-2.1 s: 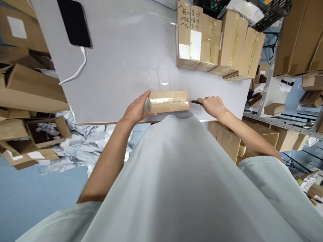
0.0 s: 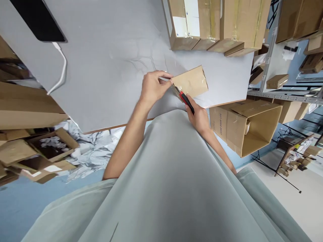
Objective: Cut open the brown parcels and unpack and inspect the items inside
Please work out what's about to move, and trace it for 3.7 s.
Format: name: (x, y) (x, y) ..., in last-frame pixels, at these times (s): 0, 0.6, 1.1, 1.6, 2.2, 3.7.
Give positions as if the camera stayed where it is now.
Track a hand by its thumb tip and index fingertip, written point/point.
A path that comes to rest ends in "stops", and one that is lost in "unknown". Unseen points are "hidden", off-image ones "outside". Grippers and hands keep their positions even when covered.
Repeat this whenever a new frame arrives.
red and black utility knife: (186, 101) (185, 101) (188, 109) (213, 100) (208, 84) (215, 83)
left hand: (172, 81)/(174, 79) (175, 81)/(174, 78) (175, 84)/(174, 82) (192, 87)/(192, 77) (204, 94)/(205, 79) (185, 102)/(174, 76)
right hand: (187, 106)/(186, 93) (185, 108)/(184, 92) (192, 116)/(191, 106) (213, 107)/(214, 96) (207, 92)/(210, 77) (214, 89)/(218, 83)

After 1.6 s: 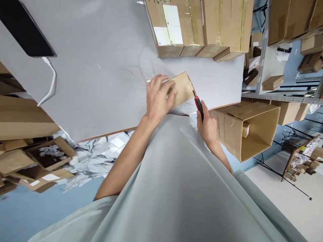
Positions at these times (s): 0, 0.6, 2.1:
red and black utility knife: (199, 106) (194, 89) (207, 88)
left hand: (176, 93)/(176, 83) (191, 100)/(191, 85) (173, 108)/(158, 83)
right hand: (199, 113)/(201, 102) (194, 97)/(196, 82) (206, 94)/(210, 88)

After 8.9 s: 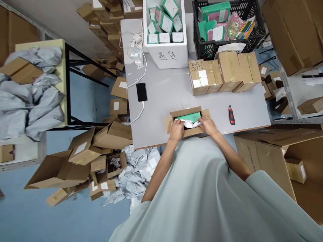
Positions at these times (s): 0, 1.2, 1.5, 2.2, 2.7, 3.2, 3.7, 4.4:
green and pink product box: (190, 118) (190, 118) (189, 118) (188, 120) (154, 120) (160, 130) (157, 128) (157, 128)
larger crumpled white paper wad: (187, 124) (174, 101) (174, 101) (174, 101) (174, 101) (174, 101) (174, 101) (172, 98)
smaller crumpled white paper wad: (196, 124) (181, 95) (181, 95) (181, 95) (181, 95) (181, 95) (181, 95) (178, 101)
left hand: (182, 126)/(185, 123) (180, 124)/(182, 118) (180, 123)/(182, 116) (175, 127)/(178, 116) (149, 132)/(140, 124) (160, 136)/(152, 133) (166, 108)/(162, 101) (172, 100)/(173, 99)
right hand: (199, 124)/(197, 122) (197, 119)/(195, 116) (198, 118)/(194, 114) (200, 122)/(194, 113) (159, 109)/(150, 107) (152, 119)/(150, 120) (178, 97)/(179, 88) (178, 93)/(176, 93)

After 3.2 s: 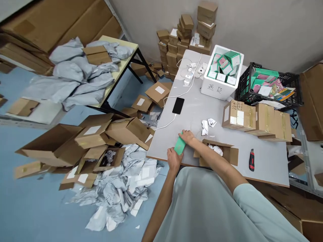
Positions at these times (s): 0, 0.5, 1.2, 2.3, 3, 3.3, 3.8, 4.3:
small brown cardboard parcel: (216, 154) (216, 154) (216, 154) (210, 155) (196, 117) stops
green and pink product box: (180, 146) (177, 143) (177, 143) (177, 143) (177, 143) (181, 143) (190, 141) (214, 144)
larger crumpled white paper wad: (204, 127) (204, 127) (207, 123) (190, 117) stops
smaller crumpled white paper wad: (212, 122) (212, 122) (209, 127) (203, 119) stops
left hand: (180, 153)/(175, 148) (198, 130)/(196, 122) (206, 125)/(206, 124) unknown
right hand: (183, 136)/(180, 136) (212, 125)/(214, 117) (214, 122)/(211, 121) (227, 157)/(225, 160) (211, 123)/(209, 126) (215, 142)/(213, 139) (209, 149)/(208, 144) (224, 155)/(222, 139)

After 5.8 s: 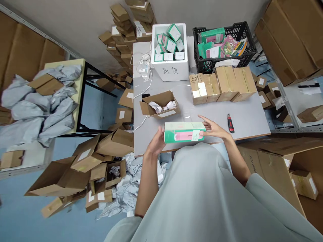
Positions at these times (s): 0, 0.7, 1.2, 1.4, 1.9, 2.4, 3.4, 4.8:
green and pink product box: (184, 132) (182, 121) (181, 121) (179, 121) (180, 122) (179, 124) (182, 123) (186, 130)
left hand: (160, 125)/(172, 127) (178, 125)/(179, 121) (176, 130)/(182, 125) (178, 130)/(178, 122) (172, 134)/(179, 126) (178, 134)/(176, 123) (179, 134)/(179, 126) (180, 138)/(182, 130)
right hand: (199, 134)/(195, 117) (191, 135)/(188, 126) (192, 132)/(184, 133) (189, 135)/(186, 128) (190, 138)/(184, 134) (186, 140)/(184, 129) (188, 141)/(185, 130) (192, 143)/(186, 135)

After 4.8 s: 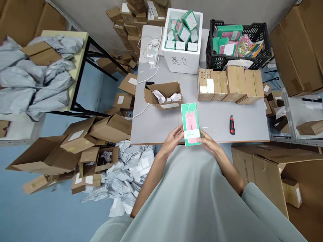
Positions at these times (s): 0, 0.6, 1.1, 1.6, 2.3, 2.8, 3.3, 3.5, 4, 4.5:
green and pink product box: (191, 124) (183, 125) (180, 130) (177, 130) (170, 126) (189, 107) (212, 96) (222, 81) (236, 58) (253, 32)
left hand: (184, 132)/(186, 124) (178, 135)/(174, 123) (168, 127)/(170, 118) (162, 125)/(165, 119) (160, 111)/(162, 103) (179, 116)/(182, 112) (205, 106)/(204, 101) (218, 92)/(215, 87) (234, 72)/(233, 70) (176, 114)/(174, 119)
right hand: (195, 139)/(189, 130) (179, 143)/(182, 130) (182, 139)/(173, 137) (182, 135)/(174, 135) (166, 141)/(169, 132) (187, 121)/(188, 115) (213, 109)/(214, 104) (225, 93)/(226, 90) (244, 56)/(247, 58) (199, 107)/(198, 108)

